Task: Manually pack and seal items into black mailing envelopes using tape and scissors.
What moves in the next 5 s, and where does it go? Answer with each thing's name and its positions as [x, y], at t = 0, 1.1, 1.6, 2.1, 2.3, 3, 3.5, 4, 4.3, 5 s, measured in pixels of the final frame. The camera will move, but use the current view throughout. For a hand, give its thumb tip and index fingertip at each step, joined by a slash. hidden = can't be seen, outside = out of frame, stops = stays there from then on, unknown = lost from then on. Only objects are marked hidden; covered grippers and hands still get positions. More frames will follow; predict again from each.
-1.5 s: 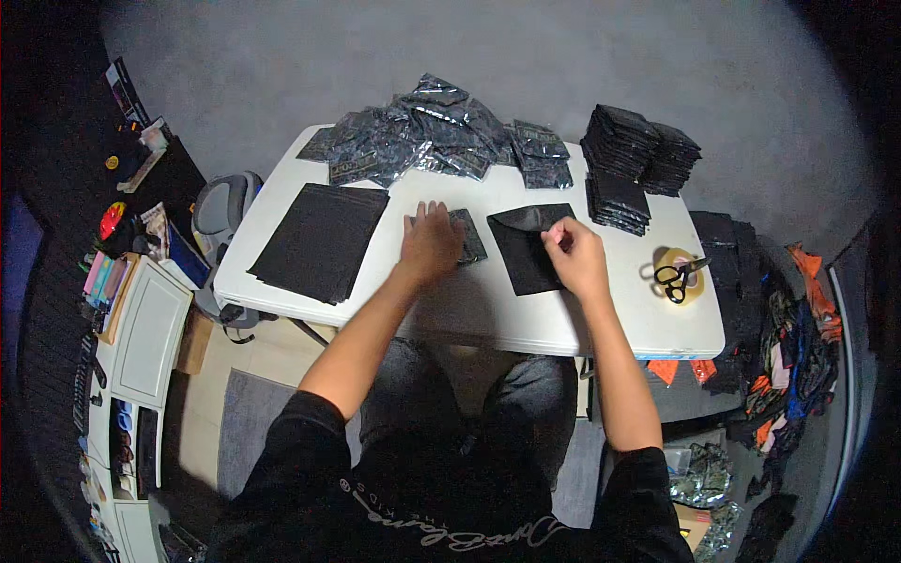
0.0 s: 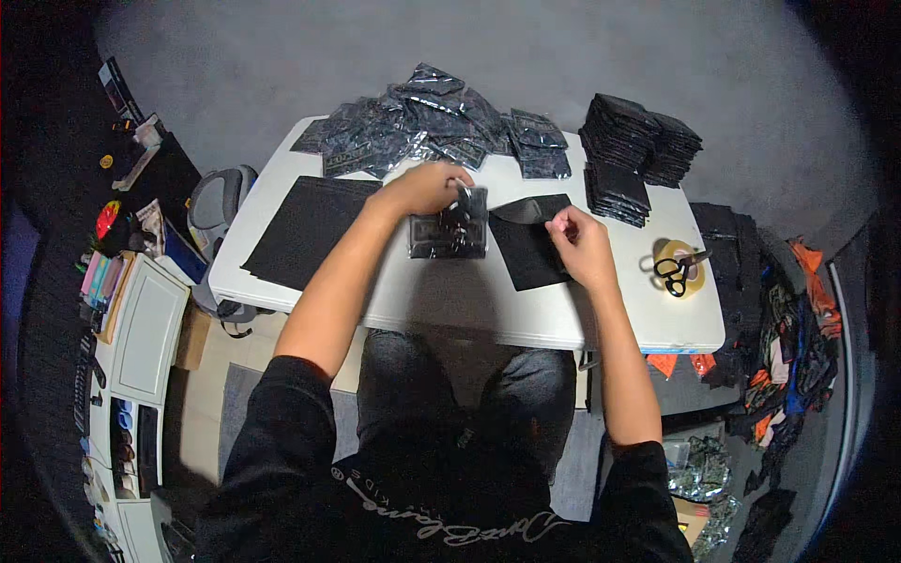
black mailing envelope: [535, 242] [529, 239] [533, 238] [529, 238] [527, 235] [511, 244] [502, 253] [500, 248] [512, 242] [510, 222]
dark item in clear plastic packet: [448, 234] [448, 237] [451, 237] [445, 251] [468, 248] hidden hidden hidden hidden hidden
dark item in clear plastic packet: [459, 211] [450, 232] [451, 233] [446, 247] [470, 242] hidden hidden hidden hidden hidden
left hand: [452, 192]/[468, 183] [480, 236]/[460, 201] [487, 245]/[475, 203] [441, 233]/[435, 219] [459, 223]/[466, 219] [488, 221]/[505, 231] [442, 225]/[458, 227] [502, 299]/[508, 274] [476, 272]/[482, 256] [484, 191]/[476, 190]
right hand: [549, 225]/[558, 229] [544, 220]/[554, 226] [543, 222]/[553, 226] [539, 219]/[547, 222] [536, 214]/[545, 216] [481, 239]/[487, 229] [546, 266]/[551, 252] [555, 286]/[558, 276] [568, 258]/[571, 252] [577, 204]/[575, 206]

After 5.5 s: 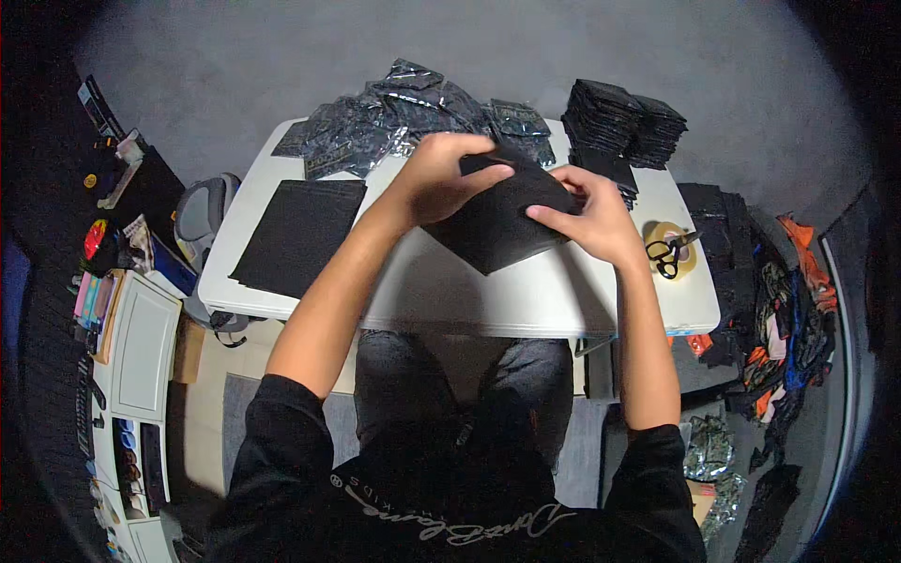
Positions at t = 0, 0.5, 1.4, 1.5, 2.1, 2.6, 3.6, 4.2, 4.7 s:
black mailing envelope: [500, 211] [525, 219] [520, 194] [517, 196] [523, 191] [473, 245] stops
left hand: [504, 169]/[491, 161] [475, 215]/[480, 203] [458, 169]/[457, 171] [491, 184]/[486, 154] [511, 166]/[489, 152] [418, 266]/[443, 257] [509, 230]/[496, 198] [479, 235]/[453, 194] [453, 302]/[463, 281]
right hand: [534, 209]/[541, 191] [561, 205]/[561, 199] [565, 180]/[566, 181] [541, 174]/[550, 173] [550, 200]/[557, 185] [528, 282]/[521, 273] [500, 227]/[506, 199] [503, 231]/[520, 202] [537, 303]/[532, 287]

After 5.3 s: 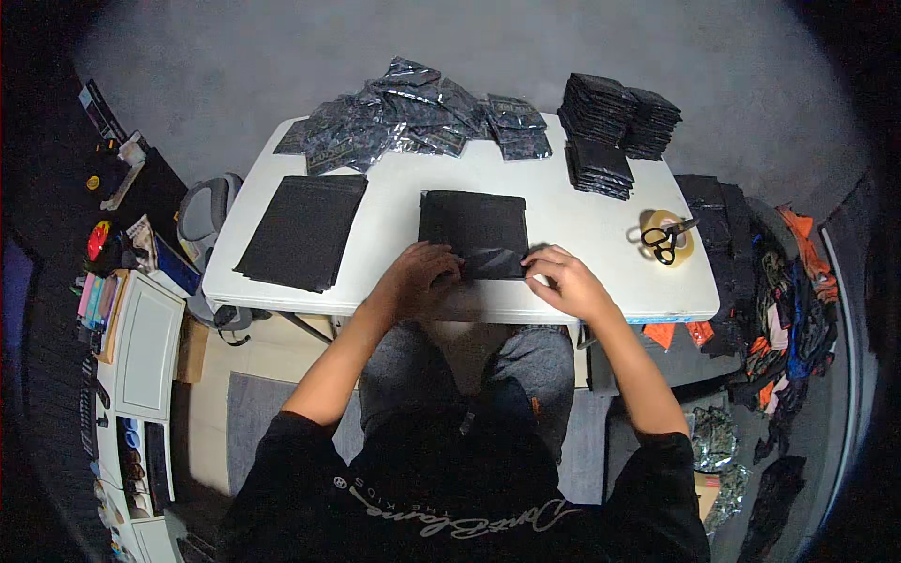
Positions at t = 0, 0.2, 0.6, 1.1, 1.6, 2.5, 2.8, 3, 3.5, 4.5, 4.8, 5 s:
left hand: [451, 281]/[453, 272] [451, 277]/[458, 262] [441, 250]/[446, 243] [444, 218]/[439, 220] [444, 212]/[437, 217] [444, 216]/[428, 225] [438, 212]/[426, 216] [476, 244]/[473, 226] [505, 290]/[498, 247] [485, 282]/[470, 243] [458, 269]/[425, 232] [511, 286]/[490, 242]
right hand: [531, 283]/[533, 277] [531, 269]/[537, 265] [520, 272]/[524, 254] [524, 235]/[531, 254] [524, 233]/[531, 247] [522, 233]/[531, 240] [520, 236]/[530, 240] [521, 236]/[532, 241] [533, 232]/[541, 237] [497, 279]/[508, 243] [495, 281]/[510, 242] [502, 286]/[507, 243]

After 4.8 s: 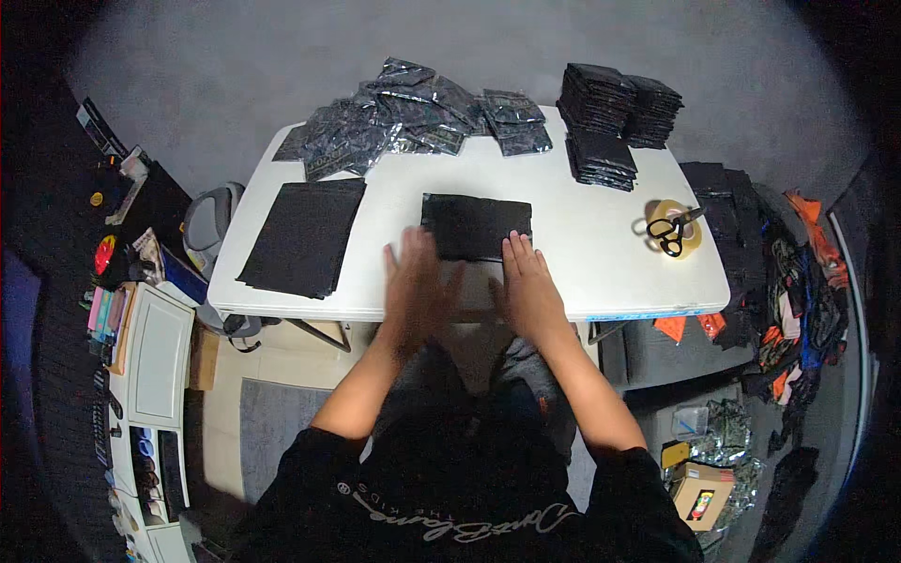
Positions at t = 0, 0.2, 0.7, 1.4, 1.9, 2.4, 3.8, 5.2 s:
left hand: [457, 269]/[423, 232] [512, 284]/[489, 240] [446, 269]/[412, 239] [507, 280]/[487, 237] [426, 270]/[400, 240] [491, 267]/[480, 230] [435, 256]/[425, 248] [672, 313]/[672, 310]
right hand: [496, 280]/[510, 239] [503, 284]/[507, 240] [494, 281]/[510, 240] [501, 288]/[502, 239] [492, 291]/[514, 242] [507, 282]/[513, 237] [493, 284]/[507, 239] [480, 292]/[485, 236]

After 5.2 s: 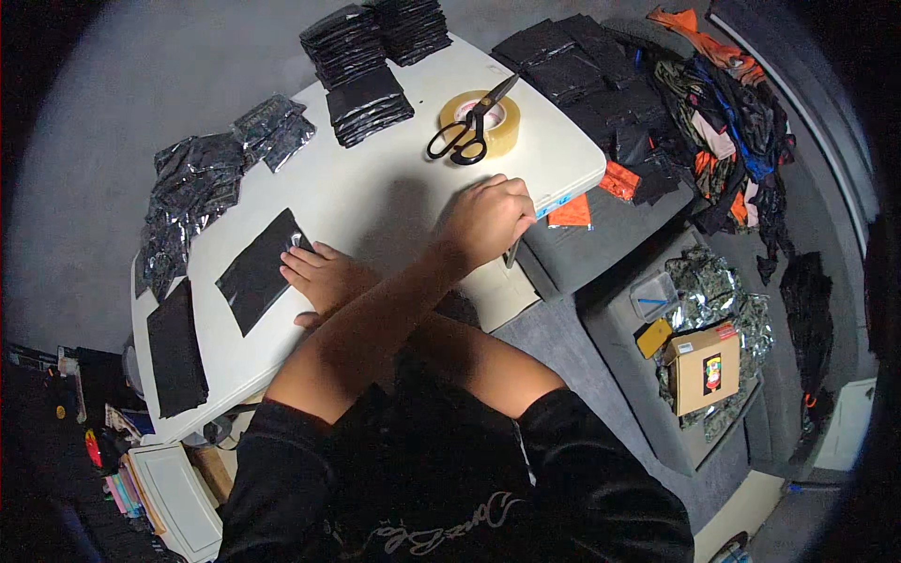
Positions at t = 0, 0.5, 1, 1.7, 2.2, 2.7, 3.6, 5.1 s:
strip of clear tape: [521, 234] [523, 235] [330, 202] [278, 240] [289, 240] [289, 237] stops
left hand: [529, 221]/[527, 217] [534, 229]/[528, 225] [311, 205]/[335, 193] [251, 259]/[273, 237] [261, 255]/[283, 239] [260, 254]/[282, 236] [267, 252]/[292, 241] [309, 259]/[295, 235]
right hand: [296, 328]/[286, 266] [297, 330]/[286, 266] [302, 301]/[282, 254] [319, 305]/[295, 265] [328, 299]/[299, 262] [327, 300]/[296, 265] [329, 302]/[305, 259] [334, 297]/[314, 255]

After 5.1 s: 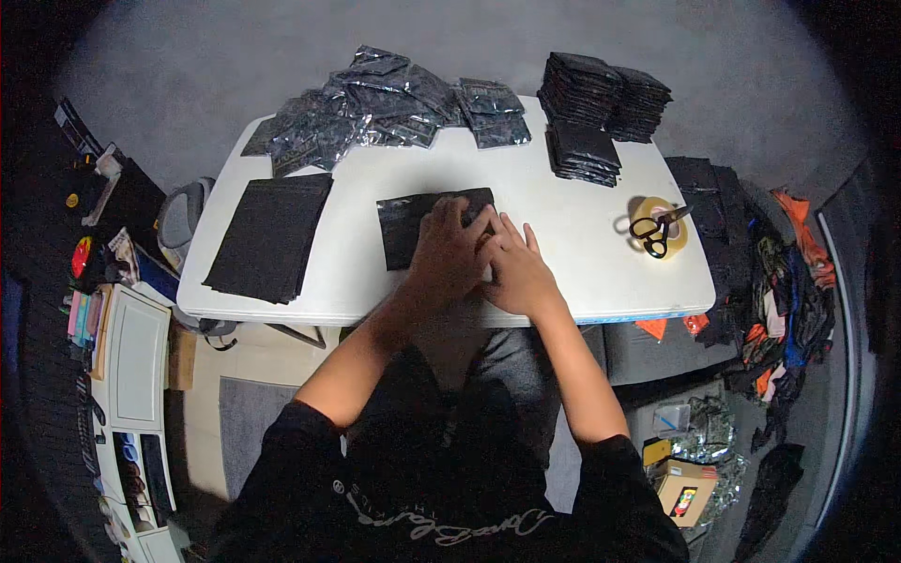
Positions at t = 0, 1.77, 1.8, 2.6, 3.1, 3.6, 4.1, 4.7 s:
strip of clear tape: hidden hidden hidden [666, 313] [666, 314] [570, 277] [466, 244] [468, 213]
left hand: [491, 244]/[485, 214] [520, 259]/[503, 265] [539, 265]/[521, 270] [664, 309]/[668, 304] [661, 307]/[661, 305] [550, 276]/[551, 268] [461, 234]/[456, 230] [445, 206]/[440, 218]
right hand: [479, 287]/[484, 241] [628, 317]/[605, 320] [646, 328]/[618, 325] [663, 339]/[656, 340] [668, 338]/[664, 334] [575, 286]/[577, 288] [478, 237]/[478, 238] [496, 218]/[496, 210]

